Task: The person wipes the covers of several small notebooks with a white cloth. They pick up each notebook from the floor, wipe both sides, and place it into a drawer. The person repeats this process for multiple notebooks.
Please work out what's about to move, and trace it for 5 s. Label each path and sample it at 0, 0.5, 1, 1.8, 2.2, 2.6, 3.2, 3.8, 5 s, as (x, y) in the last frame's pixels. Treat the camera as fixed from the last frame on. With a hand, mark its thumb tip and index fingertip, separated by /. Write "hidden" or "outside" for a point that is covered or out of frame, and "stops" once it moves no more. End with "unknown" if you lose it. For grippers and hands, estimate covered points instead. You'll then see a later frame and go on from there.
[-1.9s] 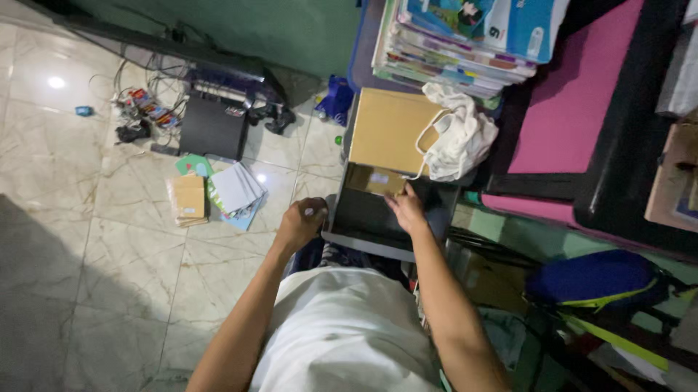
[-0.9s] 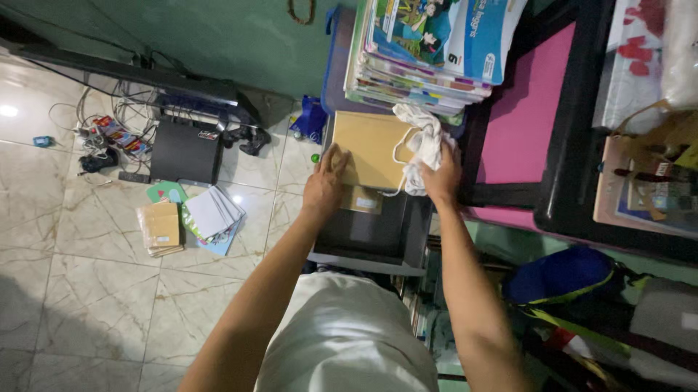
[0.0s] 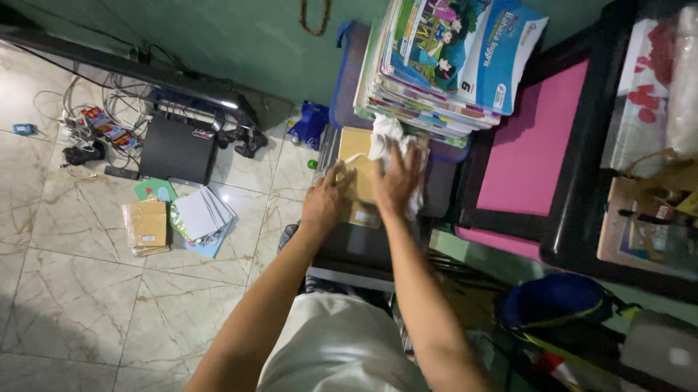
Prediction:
white cloth: (395, 152) (409, 153) (404, 161) (389, 146) (408, 174) (427, 175) (442, 220) (454, 164) (364, 166)
brown-covered notebook: (365, 166) (375, 166) (373, 169) (366, 165) (382, 163) (389, 166) (400, 166) (381, 162) (393, 169)
left hand: (343, 200)/(353, 172) (340, 200)/(354, 175) (339, 201)/(349, 177) (337, 187)/(337, 160) (353, 198)/(346, 162) (366, 180)/(367, 126) (381, 160)/(376, 151) (338, 183)/(332, 162) (337, 181)/(335, 182)
right hand: (384, 159)/(392, 139) (404, 167)/(412, 148) (396, 174)/(399, 151) (368, 150)/(381, 132) (402, 191)/(409, 171) (420, 191)/(439, 175) (463, 223)/(470, 210) (465, 183)/(505, 179) (354, 182)/(351, 153)

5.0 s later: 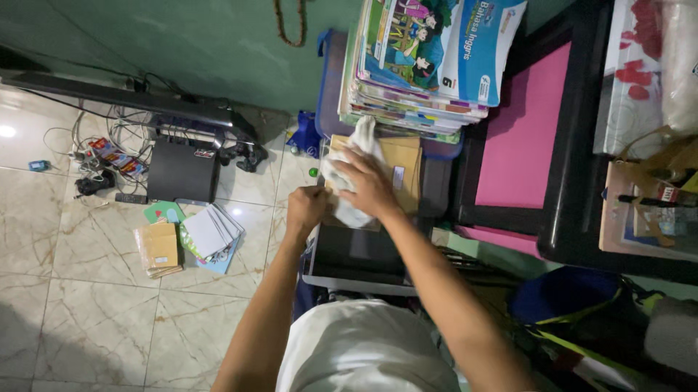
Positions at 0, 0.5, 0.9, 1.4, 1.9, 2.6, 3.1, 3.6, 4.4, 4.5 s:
white cloth: (353, 174) (337, 161) (388, 161) (405, 171) (394, 180) (431, 176) (431, 176) (431, 176) (430, 170) (444, 161)
brown-covered notebook: (384, 174) (379, 175) (357, 175) (368, 176) (365, 178) (320, 251) (377, 252) (350, 220) (358, 219) (358, 219)
left hand: (328, 191)/(326, 192) (325, 196)/(321, 199) (327, 191)/(325, 191) (332, 195)/(329, 196) (330, 204)/(329, 204) (256, 227)/(262, 227) (331, 255)/(329, 247) (309, 255)/(307, 245) (349, 194)/(333, 153) (350, 193)/(333, 142)
right hand: (343, 191)/(338, 163) (321, 188)/(319, 161) (369, 161)/(383, 136) (390, 173)/(404, 155) (376, 195)/(385, 174) (382, 234)/(369, 224) (402, 276)/(404, 260) (367, 212)/(372, 198) (414, 181)/(442, 158) (440, 176)/(461, 153)

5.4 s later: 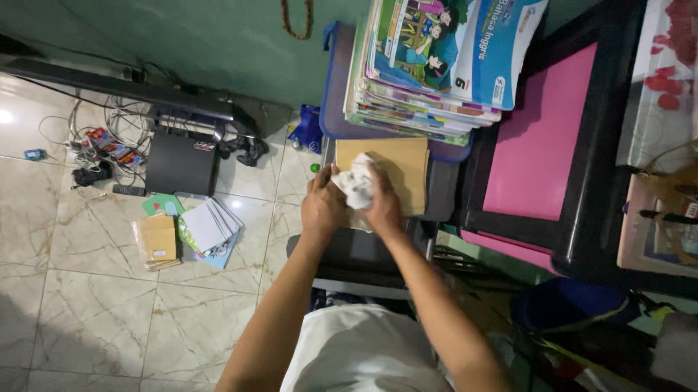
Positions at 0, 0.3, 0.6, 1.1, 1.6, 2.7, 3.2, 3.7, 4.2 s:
white cloth: (356, 182) (405, 158) (354, 177) (336, 156) (380, 157) (398, 160) (382, 191) (357, 187) (423, 206)
brown-covered notebook: (384, 175) (371, 175) (382, 173) (388, 174) (378, 176) (366, 171) (376, 175) (390, 178) (395, 175)
left hand: (347, 202)/(335, 167) (347, 203)/(335, 166) (346, 200)/(336, 173) (343, 199)/(340, 176) (347, 215)/(334, 166) (349, 209)/(338, 169) (345, 212)/(335, 174) (342, 210)/(339, 187) (360, 174)/(359, 138)
right hand: (356, 195)/(370, 162) (389, 164)/(420, 135) (352, 191)/(357, 154) (339, 175)/(342, 146) (361, 163)/(390, 138) (386, 164)/(408, 140) (383, 204)/(385, 176) (358, 203)/(360, 169) (418, 209)/(439, 191)

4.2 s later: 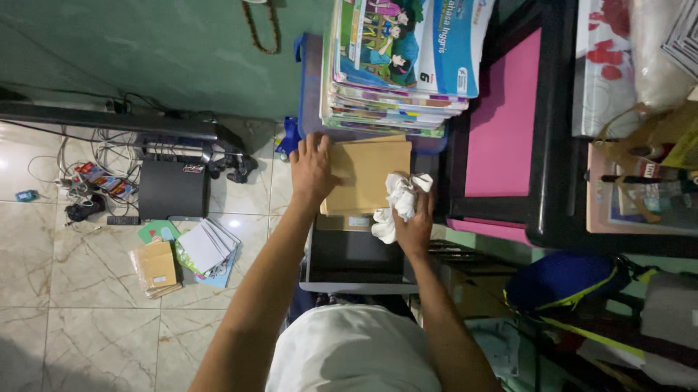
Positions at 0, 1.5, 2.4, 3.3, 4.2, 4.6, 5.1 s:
white cloth: (400, 203) (362, 169) (347, 191) (399, 182) (399, 182) (399, 182) (419, 164)
brown-covered notebook: (366, 175) (345, 184) (339, 182) (328, 286) (341, 226) (346, 229) (346, 229)
left hand: (335, 179)/(329, 144) (319, 201)/(314, 197) (314, 209)/(310, 200) (276, 271)/(286, 253) (309, 258)/(304, 245) (317, 232)/(311, 213) (331, 226)/(334, 187)
right hand: (395, 207)/(413, 186) (347, 181)/(355, 159) (355, 212)/(348, 192) (368, 265)/(355, 256) (359, 217)/(360, 201) (380, 222)/(395, 207) (416, 168)/(429, 152)

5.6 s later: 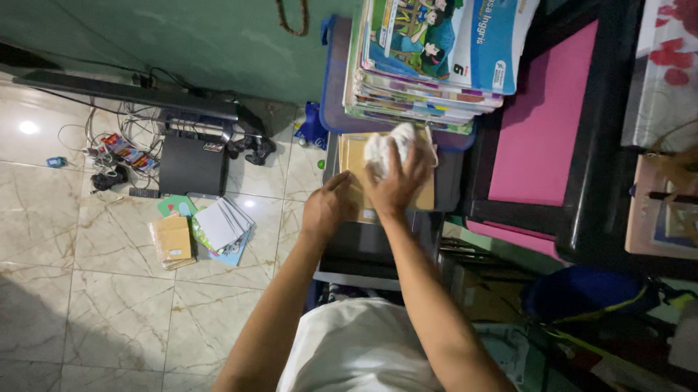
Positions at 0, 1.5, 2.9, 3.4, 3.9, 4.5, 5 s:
white cloth: (395, 150) (389, 189) (422, 187) (349, 142) (378, 147) (429, 153) (439, 172)
brown-covered notebook: (382, 172) (376, 175) (369, 172) (383, 162) (370, 175) (343, 179) (352, 276)
left hand: (343, 201)/(348, 179) (336, 209)/(344, 183) (342, 168)/(335, 163) (329, 177)/(331, 172) (338, 176)/(334, 178) (305, 190)/(304, 194) (327, 242)/(324, 237)
right hand: (371, 166)/(386, 143) (392, 205)/(392, 186) (442, 182)/(446, 168) (342, 174)/(355, 151) (357, 162)/(363, 138) (429, 160)/(437, 142) (392, 275)/(385, 266)

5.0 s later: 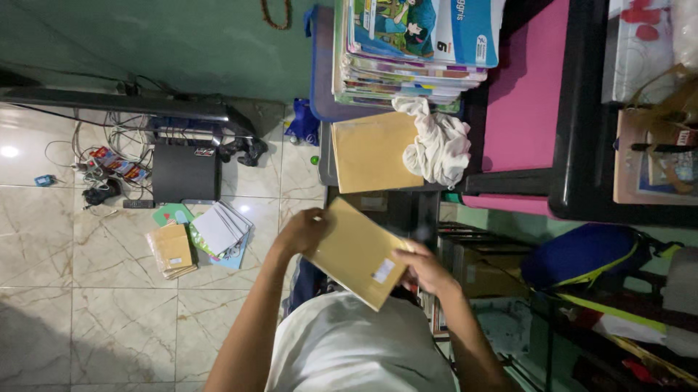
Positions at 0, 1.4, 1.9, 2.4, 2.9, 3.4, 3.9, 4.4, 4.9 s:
white cloth: (437, 145) (437, 136) (389, 132) (419, 132) (403, 147) (399, 158) (441, 179) (474, 178) (357, 138)
brown-covered notebook: (358, 253) (373, 194) (373, 194) (373, 194) (373, 194) (373, 194) (373, 194) (373, 194) hidden
brown-covered notebook: (376, 154) (381, 151) (373, 153) (379, 150) (379, 147) (385, 140) (391, 143) (385, 140) (388, 147)
left hand: (330, 221)/(327, 217) (351, 193)/(345, 152) (355, 197)/(359, 160) (357, 197)/(355, 161) (359, 194)/(355, 158) (360, 188)/(355, 163) (363, 148)/(357, 117) (371, 165)/(369, 145) (340, 170)/(323, 149)
right hand: (397, 250)/(390, 242) (420, 162)/(451, 131) (401, 154)/(398, 140) (403, 134)/(411, 119) (392, 158)/(395, 135) (395, 188)/(399, 159) (446, 181)/(466, 171) (481, 185)/(510, 167) (363, 158)/(376, 138)

